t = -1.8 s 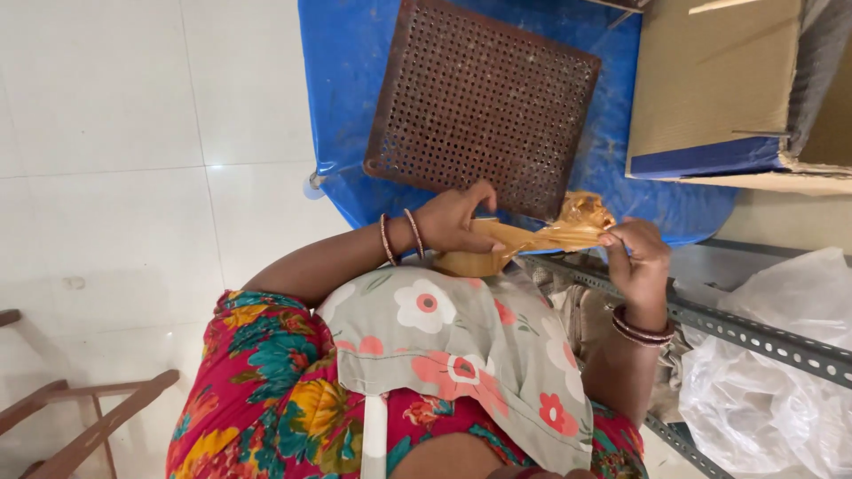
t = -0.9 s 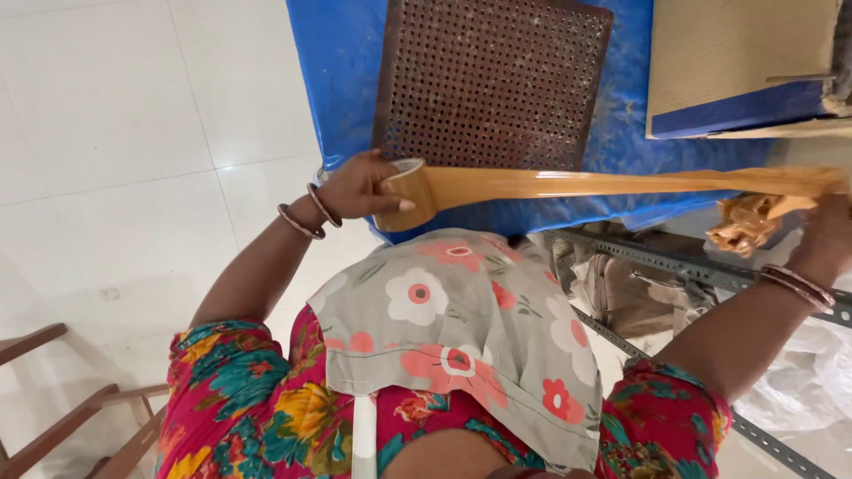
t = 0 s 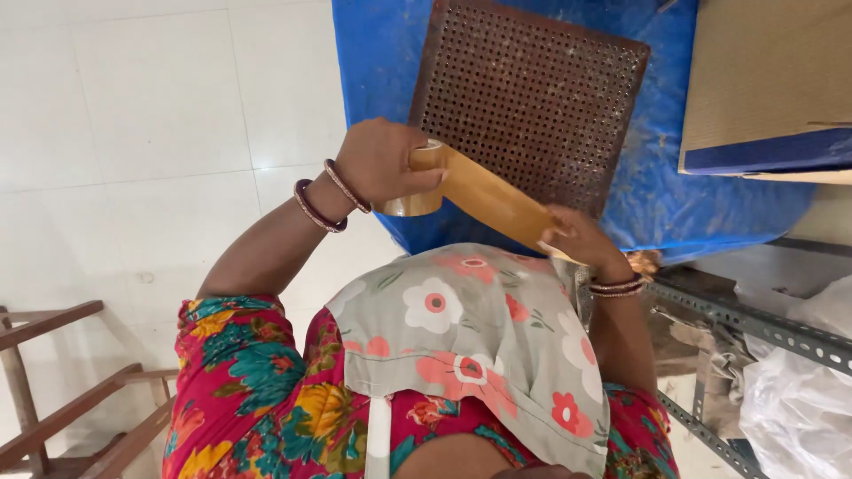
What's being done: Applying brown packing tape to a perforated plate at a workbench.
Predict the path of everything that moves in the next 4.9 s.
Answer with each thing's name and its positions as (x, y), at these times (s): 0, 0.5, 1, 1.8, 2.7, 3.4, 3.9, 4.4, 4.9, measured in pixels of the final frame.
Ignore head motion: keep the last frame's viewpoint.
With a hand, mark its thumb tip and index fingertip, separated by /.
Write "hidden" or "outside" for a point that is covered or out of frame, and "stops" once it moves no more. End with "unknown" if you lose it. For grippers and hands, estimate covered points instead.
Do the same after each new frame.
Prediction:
roll of brown packing tape: (411, 181) (422, 226) (409, 222) (357, 82) (385, 88) (393, 84) (390, 86) (430, 86) (562, 75)
crumpled strip of brown tape: (586, 262) (577, 245) (715, 249) (596, 108) (614, 108) (645, 116) (629, 117) (621, 133) (659, 159)
left hand: (443, 179)/(423, 163) (408, 230)/(413, 225) (407, 218)/(401, 221) (380, 62)/(351, 70) (411, 73)/(385, 70) (414, 69)/(388, 71) (410, 67)/(383, 71) (452, 37)/(420, 30) (614, 9)/(575, 10)
right hand: (543, 232)/(539, 211) (600, 240)/(599, 247) (822, 254)/(819, 259) (646, 127)/(665, 142) (531, 132)/(568, 95) (559, 128)/(608, 103) (406, 128)/(441, 72) (448, 120)/(476, 62) (652, 153)/(622, 114)

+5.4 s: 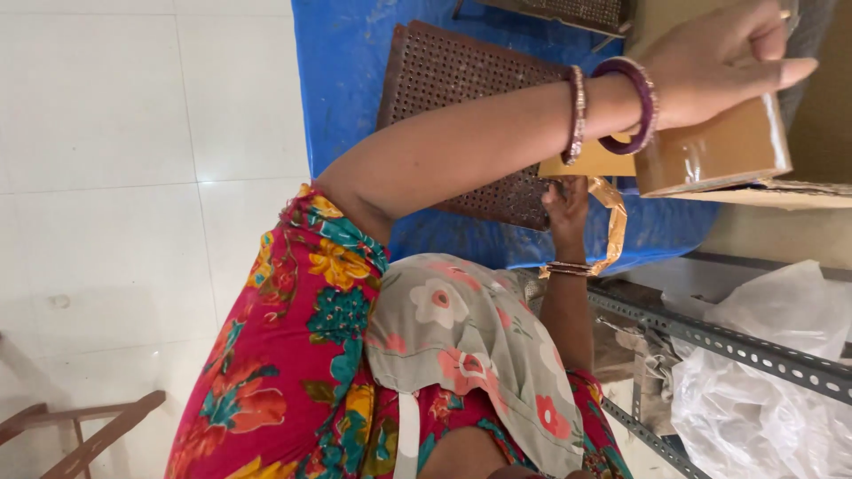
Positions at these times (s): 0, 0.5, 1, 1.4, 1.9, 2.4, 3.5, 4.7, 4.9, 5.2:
roll of brown packing tape: (712, 141) (761, 150) (565, 78) (463, 73) (354, 67) (367, 37) (395, 171) (480, 268) (347, 74) (422, 166)
crumpled strip of brown tape: (607, 197) (614, 206) (599, 180) (594, 134) (570, 102) (576, 83) (601, 253) (669, 413) (683, 448) (675, 330)
left hand: (806, 73)/(755, 67) outside outside unknown
right hand: (565, 192)/(568, 162) (587, 165)/(587, 165) (624, 172)/(627, 161) (613, 138)/(626, 115) (592, 140)/(589, 111) (604, 122)/(613, 88) (646, 288)/(647, 267) unknown

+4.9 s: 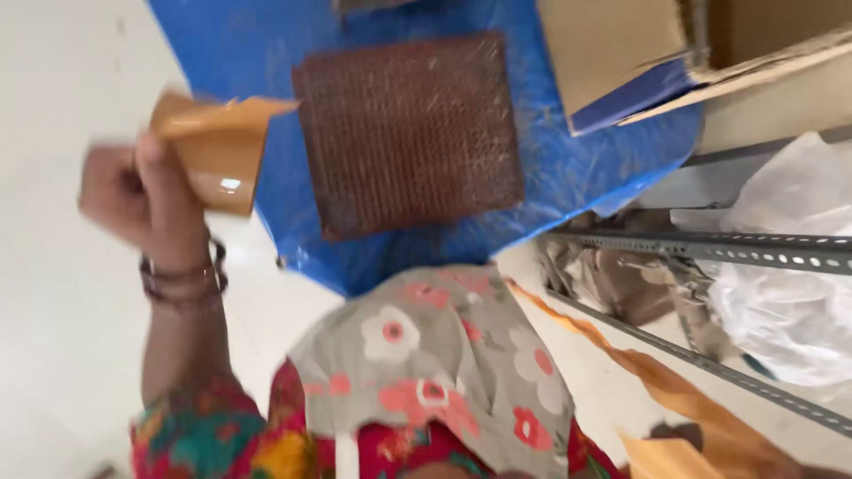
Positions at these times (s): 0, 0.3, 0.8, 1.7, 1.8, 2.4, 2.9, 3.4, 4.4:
roll of brown packing tape: (210, 152) (336, 197) (389, 211) (301, 211) (257, 160) (257, 95) (259, 100) (273, 109) (273, 108)
crumpled strip of brown tape: (672, 392) (651, 266) (504, 281) stops
left hand: (251, 232)/(241, 242) (329, 187)/(304, 198) (405, 220)/(381, 214) (303, 226)/(304, 210) (277, 163)/(268, 161) (272, 63)/(248, 66) (274, 74)/(252, 72) (293, 89)/(262, 86) (299, 87)/(268, 84)
right hand: (704, 403)/(700, 394) (695, 258)/(685, 241) (529, 179)/(533, 162) (650, 62)/(648, 73) (581, 39)/(587, 51) (517, 36)/(526, 49) (357, 79)/(366, 31) (379, 72)/(428, 37) (302, 134)/(321, 74)

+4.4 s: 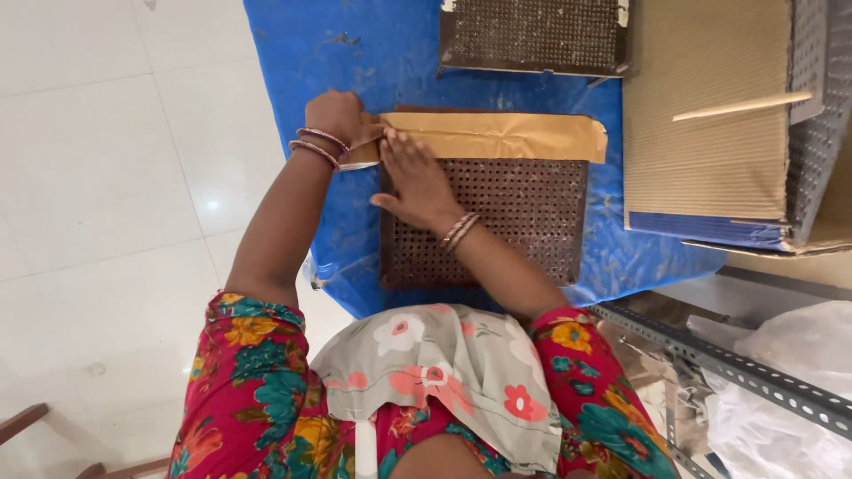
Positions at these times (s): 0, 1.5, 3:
roll of brown packing tape: (357, 142) (565, 115) (463, 312)
left hand: (390, 129)/(357, 117) (596, 39)/(553, 50) (484, 325)/(506, 282)
right hand: (389, 182)/(418, 125) (631, 167)/(589, 123) (635, 378)/(619, 364)

